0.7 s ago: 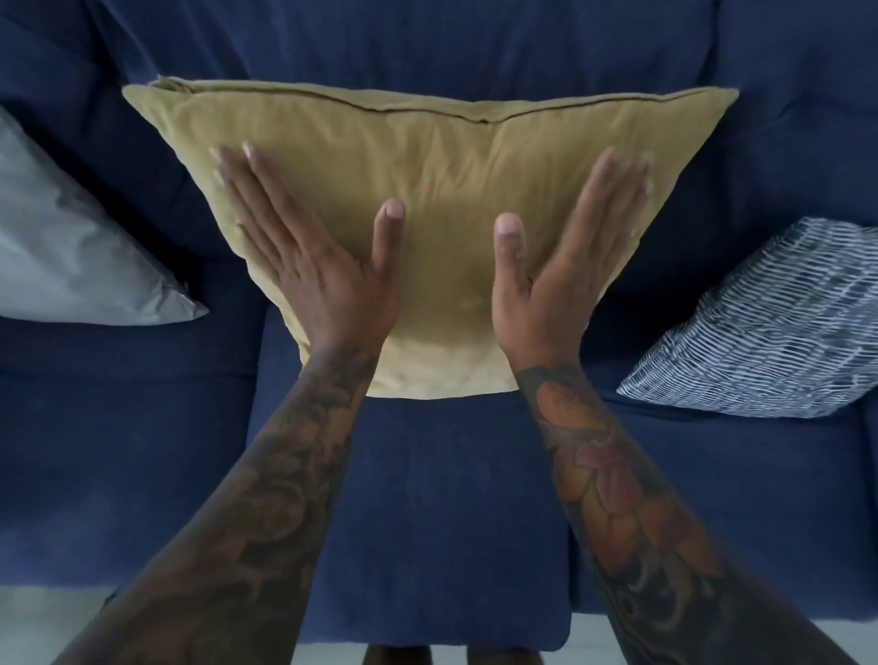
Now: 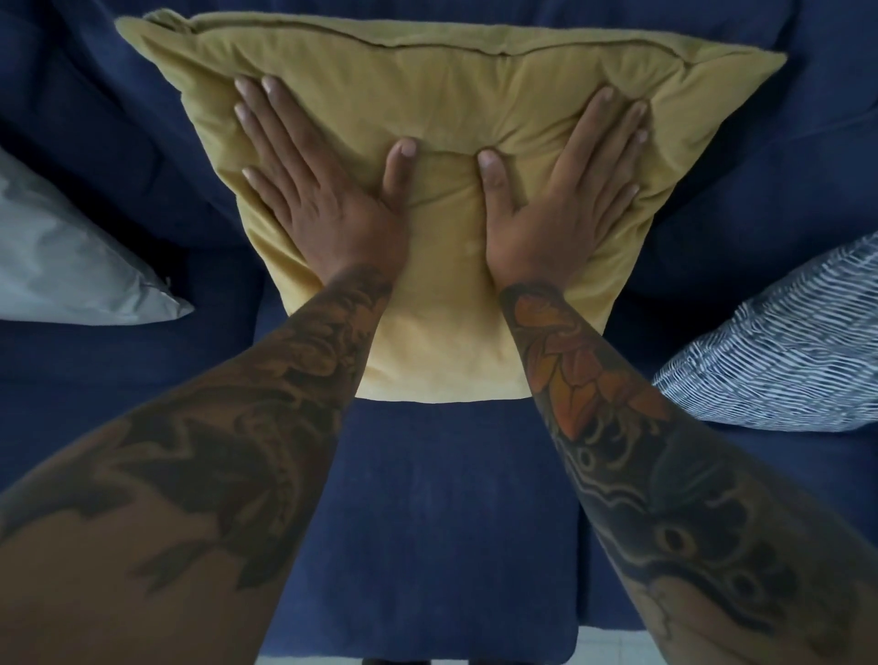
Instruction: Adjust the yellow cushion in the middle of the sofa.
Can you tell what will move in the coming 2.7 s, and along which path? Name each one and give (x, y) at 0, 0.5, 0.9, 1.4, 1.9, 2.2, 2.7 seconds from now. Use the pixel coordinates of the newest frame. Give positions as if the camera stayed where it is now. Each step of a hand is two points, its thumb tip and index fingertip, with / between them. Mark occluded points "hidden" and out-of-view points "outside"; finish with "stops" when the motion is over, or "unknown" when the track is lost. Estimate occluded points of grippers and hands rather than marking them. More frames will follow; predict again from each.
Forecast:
yellow cushion: (442, 199) (446, 234) (446, 229) (446, 227) (450, 229) (452, 227) (450, 234)
left hand: (402, 134)/(259, 103) (378, 247)/(232, 196) (424, 300)/(318, 247) (423, 285)/(316, 229) (425, 367)/(373, 306) (428, 344)/(373, 286) (418, 405)/(379, 351)
right hand: (489, 143)/(613, 109) (526, 255)/(639, 204) (488, 303)/(565, 256) (480, 298)/(559, 240) (483, 354)/(529, 298) (479, 336)/(520, 283) (485, 398)/(531, 348)

